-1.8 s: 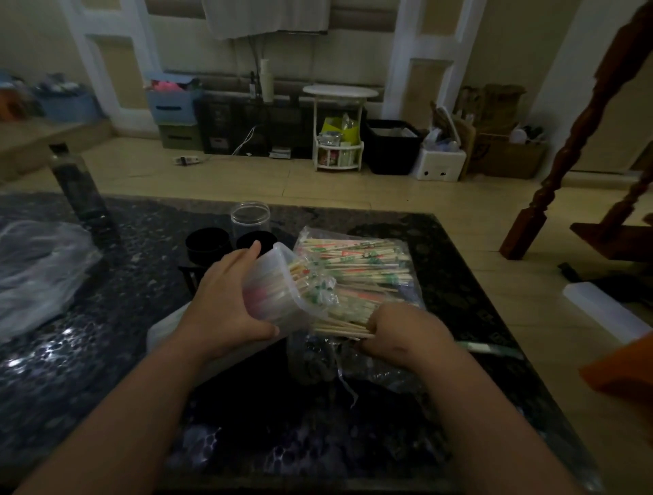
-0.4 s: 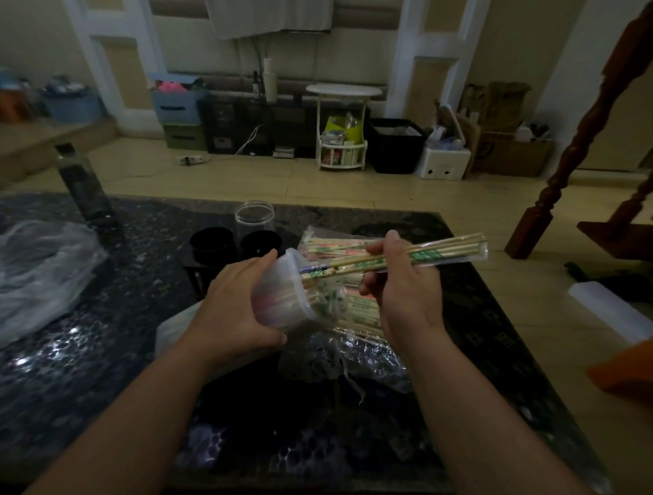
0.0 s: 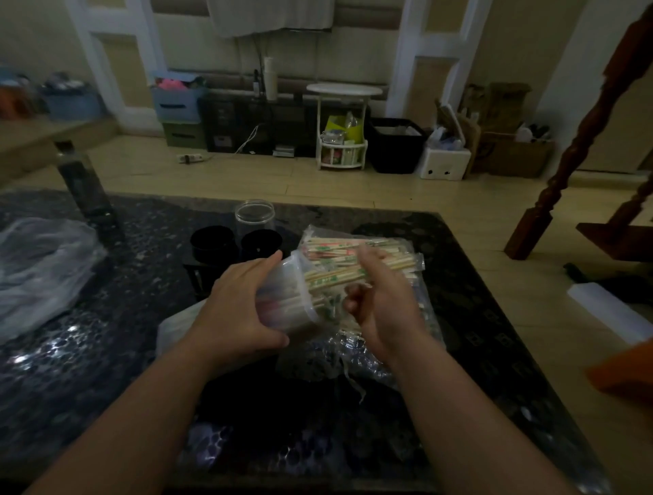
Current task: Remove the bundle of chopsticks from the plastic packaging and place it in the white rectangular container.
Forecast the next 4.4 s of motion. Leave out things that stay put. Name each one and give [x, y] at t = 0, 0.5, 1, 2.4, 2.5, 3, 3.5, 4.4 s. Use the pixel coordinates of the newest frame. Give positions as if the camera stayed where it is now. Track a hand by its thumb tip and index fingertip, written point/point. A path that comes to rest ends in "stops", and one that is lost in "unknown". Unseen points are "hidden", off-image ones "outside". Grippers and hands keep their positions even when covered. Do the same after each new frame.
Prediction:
bundle of wrapped chopsticks: [342, 274] [322, 277] [309, 277] hidden hidden hidden hidden hidden
right hand: [355, 251]/[351, 258] [349, 262]/[351, 239] [325, 289]/[317, 256] [356, 357]/[370, 321] [362, 348]/[372, 325] [373, 346]/[368, 331] [381, 342]/[374, 334] [361, 345]/[366, 330]

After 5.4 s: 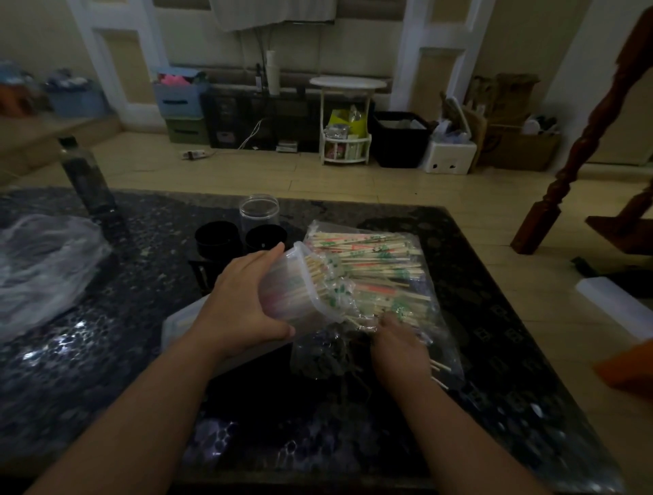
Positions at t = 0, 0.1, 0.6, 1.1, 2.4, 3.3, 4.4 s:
translucent white rectangular container: [285, 294] [285, 294] [286, 294] [285, 293] [279, 294] [291, 311] [279, 284]
bundle of wrapped chopsticks: [377, 339] [377, 339] [377, 335] [389, 342] [422, 258] [363, 270] hidden
left hand: [295, 332]/[282, 241] [295, 331]/[282, 241] [296, 333]/[285, 242] [296, 331]/[283, 240] [289, 334]/[281, 241] [299, 357]/[304, 257] [292, 321]/[277, 231]
right hand: [382, 335]/[374, 330] [383, 337]/[374, 329] [381, 337]/[378, 327] [367, 338]/[365, 328] [397, 222]/[379, 248] [382, 243]/[379, 249] [358, 260]/[344, 239]

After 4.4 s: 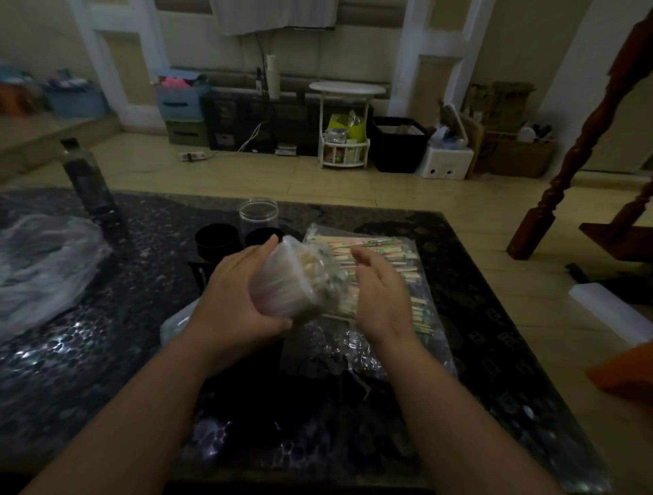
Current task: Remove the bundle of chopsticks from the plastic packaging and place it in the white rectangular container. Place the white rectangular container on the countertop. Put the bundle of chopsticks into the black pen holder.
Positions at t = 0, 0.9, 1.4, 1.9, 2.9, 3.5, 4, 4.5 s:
translucent white rectangular container: [279, 286] [336, 264] [400, 211] [402, 200] [459, 220] stops
left hand: [291, 323]/[277, 234] [317, 233]/[310, 194] [318, 237]/[312, 212] [348, 234]/[334, 213] [414, 208]/[402, 194] [399, 213]/[386, 193] [340, 228]/[324, 200] [270, 256]/[253, 248]
right hand: [355, 263]/[342, 243] [320, 287]/[357, 219] [373, 224]/[424, 180] [379, 211]/[448, 164] [440, 221]/[494, 200] [447, 229]/[473, 230] [395, 246]/[404, 233] [361, 273]/[365, 257]

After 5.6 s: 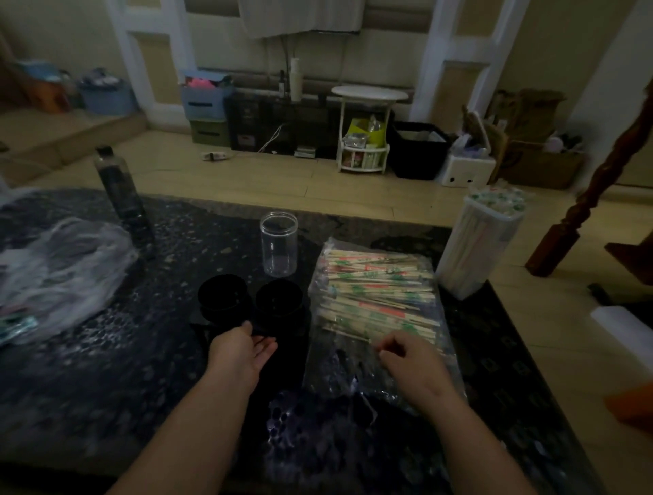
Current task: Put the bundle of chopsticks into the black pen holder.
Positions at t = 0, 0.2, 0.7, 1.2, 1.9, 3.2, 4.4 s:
black two-cup pen holder: [251, 318] [252, 329] [260, 339] stops
clear plastic bag of chopsticks: [377, 314] [377, 314] [375, 317] [376, 319] [379, 331] [369, 339] [369, 339]
left hand: [253, 324]/[256, 323] [256, 334]/[258, 338] [326, 353]/[304, 382] [326, 373]/[309, 388] [318, 375]/[305, 385] [278, 330]/[261, 275] [271, 335]/[263, 276]
right hand: [382, 356]/[375, 356] [383, 375]/[368, 382] [374, 368]/[378, 340] [363, 390]/[370, 367] [387, 371]/[390, 381] [381, 356]/[381, 345] [348, 364]/[354, 350]

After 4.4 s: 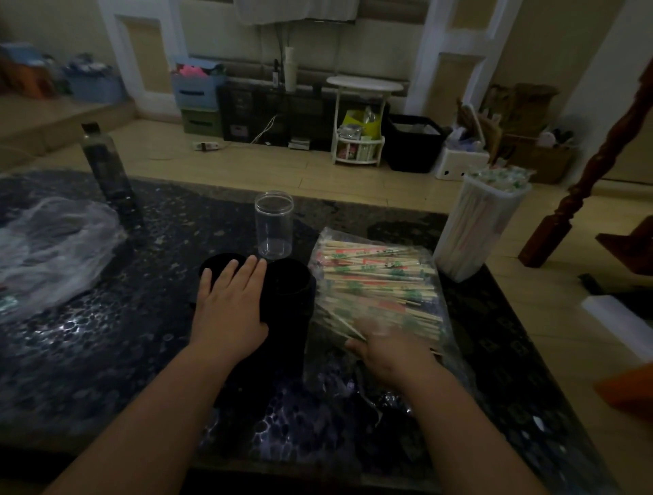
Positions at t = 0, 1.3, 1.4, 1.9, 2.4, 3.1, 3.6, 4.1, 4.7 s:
bundle of wrapped chopsticks: [362, 337] [384, 256] [378, 254] [313, 271] stops
right hand: [346, 341]/[353, 328] [354, 233]/[346, 255] [351, 231]/[339, 263] [309, 256]/[316, 265] [343, 309]/[341, 316] [355, 351]/[369, 318] [381, 343]/[378, 325] [372, 343]/[376, 322] [367, 346]/[379, 329]

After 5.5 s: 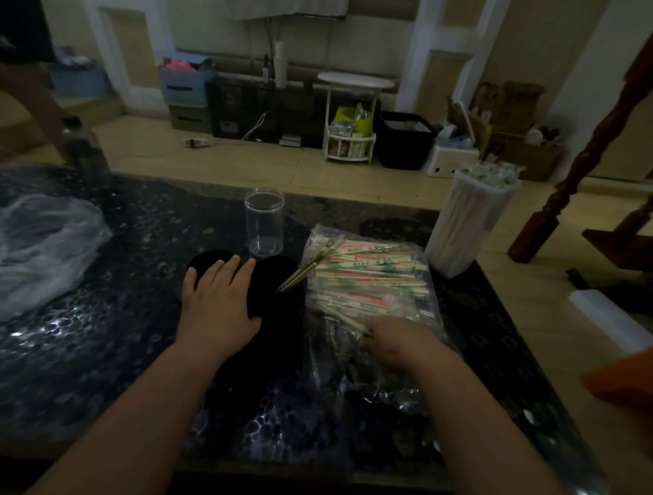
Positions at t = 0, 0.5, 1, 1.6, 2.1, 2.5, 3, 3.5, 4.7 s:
bundle of wrapped chopsticks: [365, 328] [388, 310] [407, 258] [350, 253] [297, 267] [286, 273] stops
right hand: [361, 341]/[363, 333] [361, 314]/[397, 319] [367, 236]/[360, 250] [325, 248]/[321, 270] [320, 247]/[320, 252] [326, 272]/[335, 260] [355, 307]/[353, 319] [348, 354]/[349, 331] [374, 337]/[373, 337]

